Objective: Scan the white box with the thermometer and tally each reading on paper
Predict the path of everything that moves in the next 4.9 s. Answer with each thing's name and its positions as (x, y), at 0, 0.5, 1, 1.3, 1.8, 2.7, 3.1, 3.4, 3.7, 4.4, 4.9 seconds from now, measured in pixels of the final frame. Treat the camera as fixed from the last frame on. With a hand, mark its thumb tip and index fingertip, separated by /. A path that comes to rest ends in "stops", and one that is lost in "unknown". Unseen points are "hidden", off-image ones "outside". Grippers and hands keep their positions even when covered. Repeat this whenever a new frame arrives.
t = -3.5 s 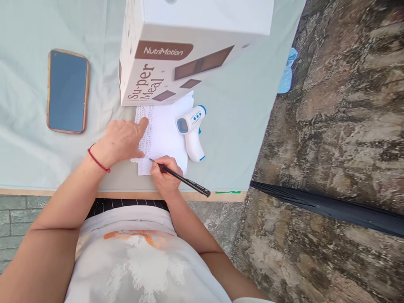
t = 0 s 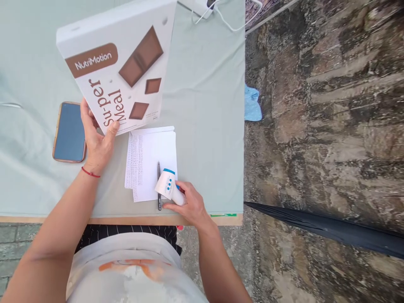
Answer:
white NutriMotion Super Meal box: (120, 72) (131, 73) (148, 86) stops
white and blue infrared thermometer: (170, 186) (167, 170) (182, 157) (185, 154) (179, 149) (181, 146) stops
black pen: (159, 187) (159, 187) (159, 187) (159, 187) (159, 187) (159, 175) (169, 189) (173, 192) (165, 189) stops
left hand: (122, 126)/(98, 96) (126, 125)/(99, 89) (124, 124)/(115, 107) (122, 126)/(114, 127) (130, 178)/(137, 153) (132, 178)/(136, 156) (130, 168)/(136, 157) stops
right hand: (162, 202)/(171, 184) (163, 184)/(170, 169) (178, 161)/(173, 160) (180, 157)/(176, 152) (175, 155)/(177, 145) (162, 169)/(158, 163) (162, 177)/(151, 166) (149, 178)/(146, 175) (144, 176)/(144, 180) stops

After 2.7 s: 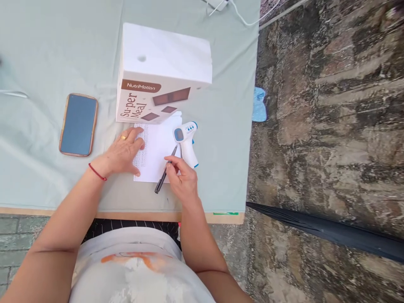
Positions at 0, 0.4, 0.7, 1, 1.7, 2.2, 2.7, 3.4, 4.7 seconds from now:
black pen: (165, 171) (177, 185) (180, 188) (171, 185) (168, 185) (169, 186) (170, 186) (170, 186) (167, 179)
left hand: (135, 174)/(140, 152) (134, 164)/(140, 153) (134, 163)/(141, 153) (134, 163)/(141, 153) (135, 164)/(142, 154) (134, 164)/(142, 153) (134, 164)/(142, 154) (135, 164)/(142, 154) (134, 142)/(135, 140)
right hand: (166, 165)/(163, 159) (168, 173)/(157, 163) (153, 174)/(151, 171) (148, 172)/(149, 176) (147, 172)/(148, 176) (149, 172)/(149, 175) (148, 172)/(149, 176) (150, 172)/(150, 175) (165, 167)/(159, 159)

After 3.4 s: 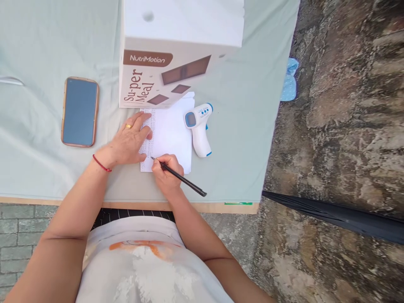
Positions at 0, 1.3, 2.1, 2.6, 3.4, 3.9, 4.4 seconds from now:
white NutriMotion Super Meal box: (174, 49) (174, 49) (161, 44) (148, 49) (147, 48) (156, 56) (166, 63)
white and blue infrared thermometer: (199, 127) (199, 127) (200, 119) (164, 122) (179, 119) (204, 124) (202, 126)
black pen: (179, 176) (175, 169) (158, 160) stops
left hand: (140, 153)/(147, 142) (139, 130)/(139, 127) (139, 103)/(109, 60) (129, 90)/(124, 77) (143, 105)/(122, 77) unknown
right hand: (156, 161)/(157, 165) (173, 156)/(166, 147) (187, 133)/(194, 125) (162, 132)/(158, 137) (169, 131)/(166, 133) (186, 139)/(194, 129) (170, 146)/(160, 140)

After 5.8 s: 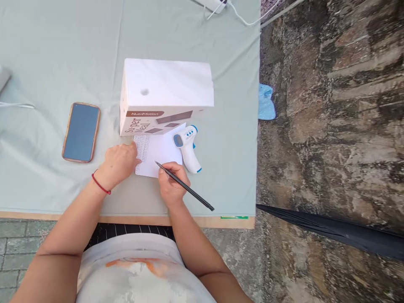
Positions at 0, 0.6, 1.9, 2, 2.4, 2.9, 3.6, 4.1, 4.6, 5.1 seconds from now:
white and blue infrared thermometer: (187, 146) (187, 146) (187, 146) (187, 146) (187, 146) (187, 146) (187, 146) (187, 146) (187, 146) (192, 140)
black pen: (184, 185) (188, 182) (180, 180) (180, 180) (180, 180) (183, 181) (181, 180) (182, 180) (163, 173) (167, 186)
left hand: (136, 160)/(131, 155) (140, 156)/(134, 153) (142, 164)/(137, 153) (142, 164)/(137, 153) (143, 164)/(137, 153) (143, 164)/(137, 153) (142, 164)/(137, 153) (142, 164)/(138, 153) (126, 148)/(115, 139) (142, 129)/(126, 98)
right hand: (160, 169)/(161, 168) (161, 169)/(161, 170) (157, 168)/(156, 171) (156, 168)/(156, 171) (156, 169)/(156, 172) (159, 169)/(158, 172) (158, 169)/(158, 171) (159, 169)/(158, 173) (172, 164)/(160, 156) (183, 147)/(192, 142)

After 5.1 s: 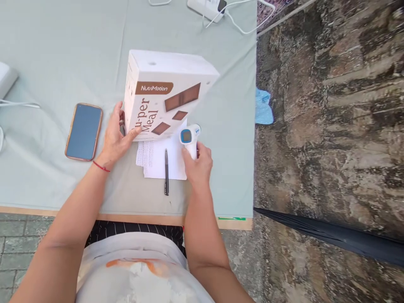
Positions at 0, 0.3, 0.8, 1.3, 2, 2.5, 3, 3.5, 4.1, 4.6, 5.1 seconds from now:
white NutriMotion Super Meal box: (165, 94) (155, 95) (155, 93) (155, 93) (151, 86) (148, 81) (152, 84) (155, 81) stops
white and blue infrared thermometer: (191, 141) (173, 143) (171, 141) (174, 144) (196, 155) (187, 143) (188, 148) stops
black pen: (167, 172) (167, 172) (167, 172) (167, 172) (167, 172) (167, 172) (165, 172) (196, 179) (179, 183) stops
left hand: (143, 129)/(127, 100) (137, 123)/(130, 107) (147, 130)/(133, 108) (146, 129)/(133, 108) unknown
right hand: (182, 148)/(191, 143) (170, 154)/(162, 150) (167, 150)/(159, 150) (167, 152)/(161, 152) (180, 168)/(178, 159) (179, 153)/(191, 144) (168, 162)/(163, 155) (173, 167)/(166, 162) (156, 171)/(156, 173) stops

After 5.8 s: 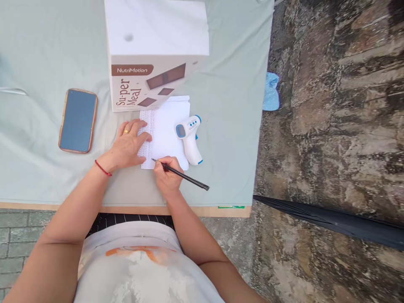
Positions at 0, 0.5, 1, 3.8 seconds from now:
white NutriMotion Super Meal box: (155, 56) (155, 56) (155, 56) (147, 75)
white and blue infrared thermometer: (189, 137) (189, 137) (189, 137) (161, 130)
black pen: (181, 173) (179, 174) (179, 174) (151, 173)
left hand: (141, 157)/(148, 143) (141, 157)/(148, 142) (141, 157)/(149, 142) (131, 110)/(124, 88)
right hand: (158, 162)/(157, 165) (157, 162)/(156, 165) (157, 163)/(156, 166) (159, 136)/(153, 143)

